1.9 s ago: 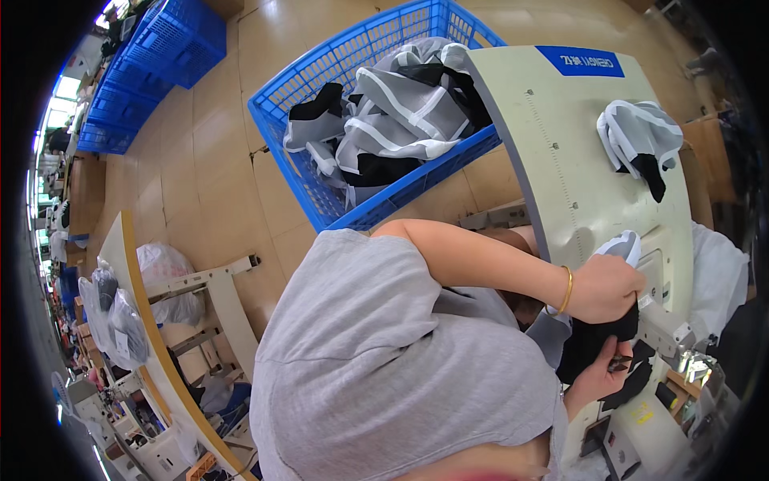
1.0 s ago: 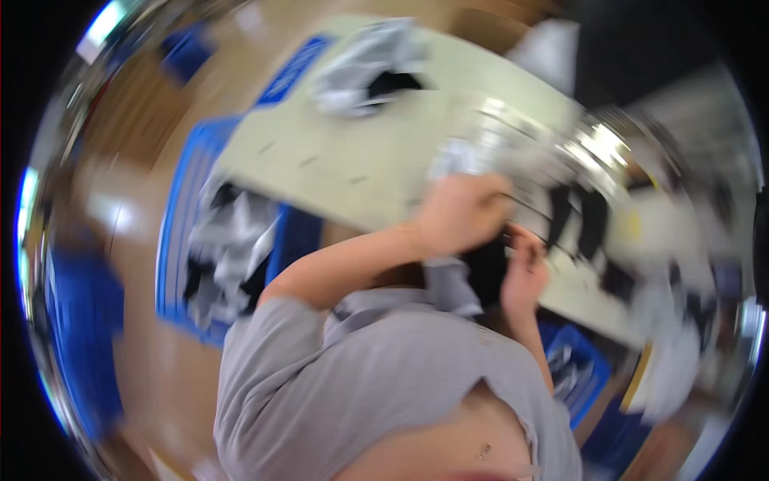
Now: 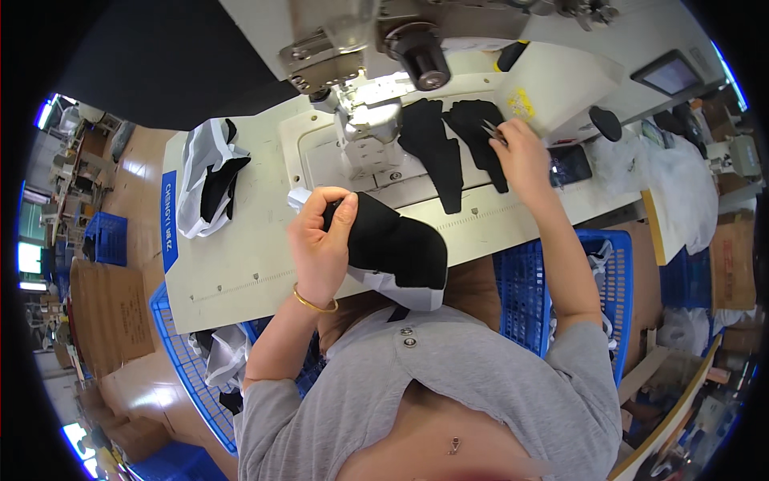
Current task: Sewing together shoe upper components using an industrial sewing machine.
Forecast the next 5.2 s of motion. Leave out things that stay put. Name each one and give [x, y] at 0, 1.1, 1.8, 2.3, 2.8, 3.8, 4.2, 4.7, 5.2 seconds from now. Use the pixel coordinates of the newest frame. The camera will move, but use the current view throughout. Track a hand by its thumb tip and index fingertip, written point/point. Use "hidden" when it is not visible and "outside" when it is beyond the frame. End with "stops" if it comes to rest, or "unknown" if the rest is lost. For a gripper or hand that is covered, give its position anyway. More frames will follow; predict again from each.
grey and black shoe upper with white seams: [390, 255] [390, 282] [387, 279] [387, 275] [397, 270] [371, 247] [360, 218] [361, 212] [356, 214]
metal thread snips: [495, 132] [424, 224] [422, 225] [419, 222] [454, 225] [410, 195] [411, 150] [411, 149] [401, 153]
black fabric panel: [478, 132] [370, 247] [366, 249] [362, 244] [353, 239] [336, 204] [331, 167] [334, 160] [331, 144]
left hand: [350, 198]/[352, 201] [356, 222]/[359, 212] [353, 219]/[358, 209] [360, 221]/[359, 212] [347, 210]/[343, 201] [342, 164]/[340, 158] [336, 122]/[339, 112] [335, 112]/[338, 102] [326, 142]/[313, 114]
right hand: [493, 142]/[501, 135] [399, 243]/[406, 248] [392, 234]/[399, 243] [391, 231]/[396, 239] [423, 220]/[426, 218] [380, 199]/[377, 194] [378, 155]/[377, 163] [377, 153]/[375, 162] [371, 156]/[371, 163]

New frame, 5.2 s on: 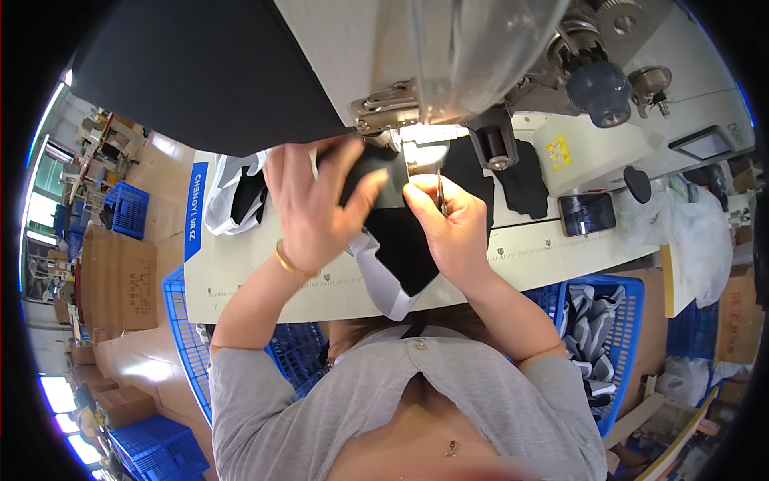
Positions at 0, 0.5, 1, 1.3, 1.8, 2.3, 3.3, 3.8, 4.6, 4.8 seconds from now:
grey and black shoe upper with white seams: [390, 247] [393, 262] [390, 263] [391, 263] [392, 265] [392, 260] [390, 240] [384, 238] [389, 228] [387, 225]
metal thread snips: [441, 192] [447, 215] [445, 220] [445, 222] [444, 224] [444, 224] [440, 198] [444, 201] [448, 181] [447, 182]
black fabric panel: [375, 174] [361, 159] [359, 157] [359, 158] [360, 158] [361, 156] [344, 142] [348, 141] [357, 143] [359, 144]
left hand: [370, 172]/[361, 144] [380, 220]/[399, 197] [380, 216]/[402, 194] [386, 213]/[404, 190] [386, 210]/[401, 193] [386, 211]/[401, 193] [382, 195]/[398, 174] [375, 192]/[393, 166] [373, 181]/[384, 157] [373, 180]/[382, 159]
right hand: [411, 192]/[410, 197] [410, 225]/[402, 204] [411, 231]/[410, 210] [413, 230]/[414, 208] [413, 230]/[413, 207] [413, 229]/[412, 207] [410, 206]/[406, 185] [414, 214]/[404, 195] [420, 195]/[407, 178] [422, 195]/[409, 178]

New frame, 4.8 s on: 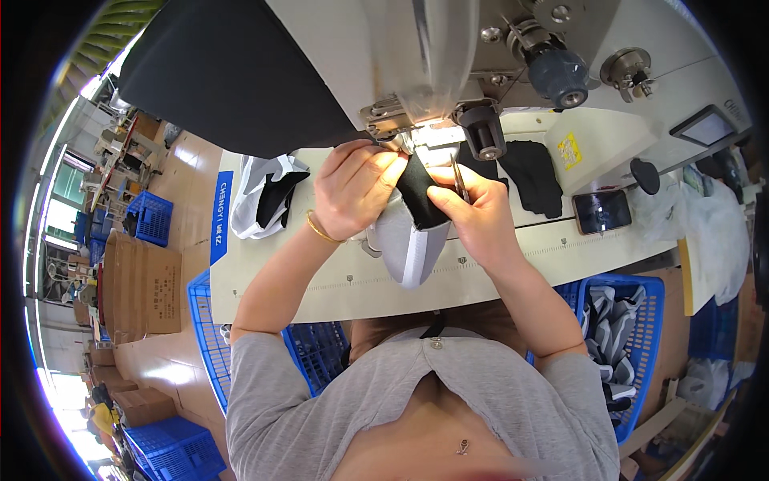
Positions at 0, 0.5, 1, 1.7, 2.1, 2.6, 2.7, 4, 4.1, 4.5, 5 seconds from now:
grey and black shoe upper with white seams: [404, 222] [401, 208] [351, 287] [357, 268] [381, 283] [387, 252] [383, 254] [384, 254] [383, 250] [369, 252] [378, 258]
metal thread snips: [459, 180] [467, 176] [363, 262] [419, 280] [454, 268] [429, 249] [427, 251] [481, 181] [479, 183] [491, 180] [393, 252]
black fabric panel: [376, 148] [381, 149] [362, 217] [388, 230] [413, 261] [396, 289] [390, 281] [395, 267] [392, 266] [380, 262] hidden
black fabric panel: [483, 168] [483, 168] [483, 168] [483, 168] [483, 168] [483, 168] [483, 168] [476, 175] [477, 173] [489, 183] [405, 273]
left hand: [390, 181]/[397, 161] [374, 148]/[375, 134] [350, 224]/[360, 214] [372, 221]/[381, 216] [386, 240]/[398, 235] [366, 287]/[382, 259] [360, 273]/[373, 254] [363, 235]/[358, 239] [359, 234]/[354, 239] [343, 235]/[337, 244] [354, 234]/[351, 241]
right hand: [436, 194]/[424, 178] [434, 187]/[434, 176] [363, 257]/[349, 226] [416, 288]/[422, 278] [449, 272]/[454, 251] [422, 254]/[430, 246] [418, 256]/[428, 249] [481, 196]/[487, 182] [481, 195]/[488, 183] [485, 188]/[492, 182] [379, 262]/[382, 251]

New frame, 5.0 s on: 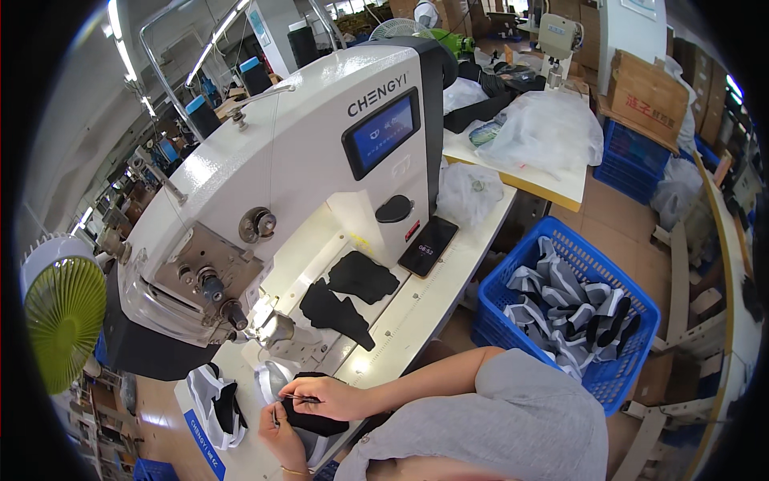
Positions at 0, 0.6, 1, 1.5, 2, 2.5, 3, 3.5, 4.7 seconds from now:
grey and black shoe upper with white seams: [300, 409] [304, 419] [291, 403] [294, 408] [295, 408] [291, 406] [293, 404] [280, 400] [253, 370]
metal thread snips: [303, 399] [303, 396] [316, 366] [305, 359] [306, 361] [316, 354] [318, 346] [311, 354] [302, 336]
black fabric panel: [317, 406] [320, 423] [310, 396] [315, 401] [314, 403] [310, 399] [313, 397] [302, 397] [276, 363]
left hand: [276, 404]/[281, 410] [286, 412]/[284, 409] [280, 393]/[284, 396] [281, 389]/[291, 388] [296, 396]/[291, 389] [289, 395]/[288, 392] [290, 397]/[289, 394] [280, 393]/[278, 390] [225, 325]/[216, 313]
right hand: [298, 410]/[297, 403] [295, 400]/[299, 394] [305, 384]/[309, 383] [298, 379]/[299, 376] [299, 383]/[300, 378] [304, 374]/[303, 367] [305, 367]/[309, 364] [301, 367]/[303, 361] [287, 351]/[286, 352]

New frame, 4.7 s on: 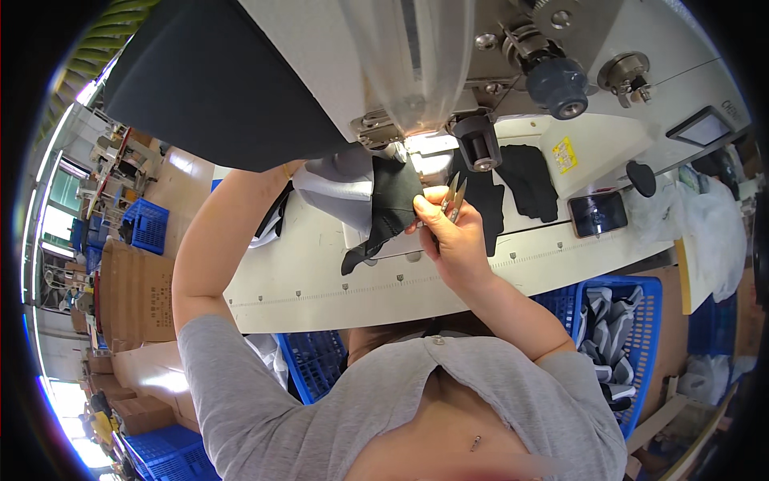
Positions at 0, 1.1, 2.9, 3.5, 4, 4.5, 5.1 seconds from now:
grey and black shoe upper with white seams: [354, 192] [352, 185] [343, 168] [329, 134] [317, 161] [341, 159] [332, 158]
metal thread snips: [453, 198] [444, 205] [439, 204] [446, 211] [424, 208] [436, 206] [433, 206]
black fabric panel: [389, 202] [370, 194] [395, 172] hidden hidden [360, 154] hidden
left hand: [355, 116]/[350, 95] [293, 156]/[284, 139] [391, 218]/[401, 191] [410, 203]/[405, 187] [389, 212]/[388, 182] [390, 204]/[402, 174] [381, 194]/[394, 162]
right hand: [419, 201]/[416, 200] [409, 205]/[406, 208] [405, 204]/[392, 199] [427, 191]/[423, 180] [399, 210]/[392, 194] [403, 214]/[393, 184] [400, 209]/[390, 180]

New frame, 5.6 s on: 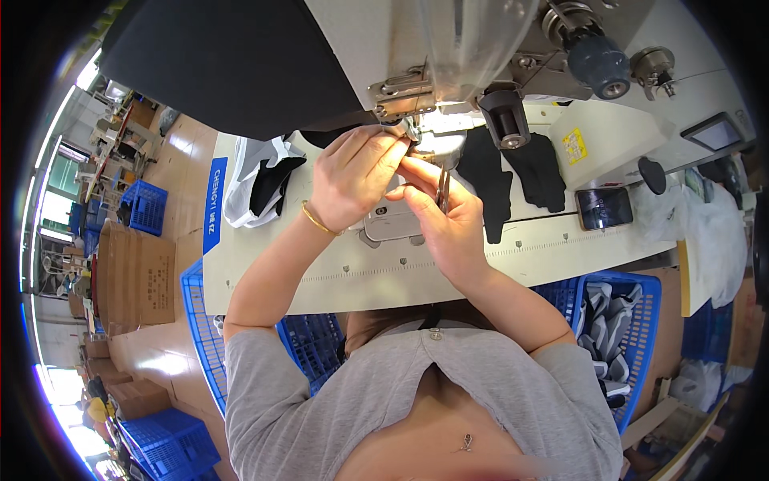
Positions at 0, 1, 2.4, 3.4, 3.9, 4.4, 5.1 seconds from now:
grey and black shoe upper with white seams: [336, 133] [367, 251] [382, 287] [395, 277] [403, 269] [401, 272] [412, 278]
metal thread snips: [443, 190] [426, 255] [426, 205] [443, 234] [440, 242] [428, 279] [423, 261]
black fabric panel: hidden [357, 205] [392, 218] [400, 219] [412, 212] [382, 259] [380, 272]
left hand: [388, 165]/[402, 136] [336, 211]/[331, 239] [363, 199]/[359, 224] [385, 243]/[380, 245] [381, 236]/[385, 229] [370, 228]/[375, 232] [379, 253]/[380, 244]
right hand: [409, 191]/[400, 157] [397, 235]/[388, 208] [404, 214]/[398, 215] [414, 223]/[428, 232] [406, 247]/[409, 239] [417, 271]/[394, 252] [401, 262]/[406, 250]

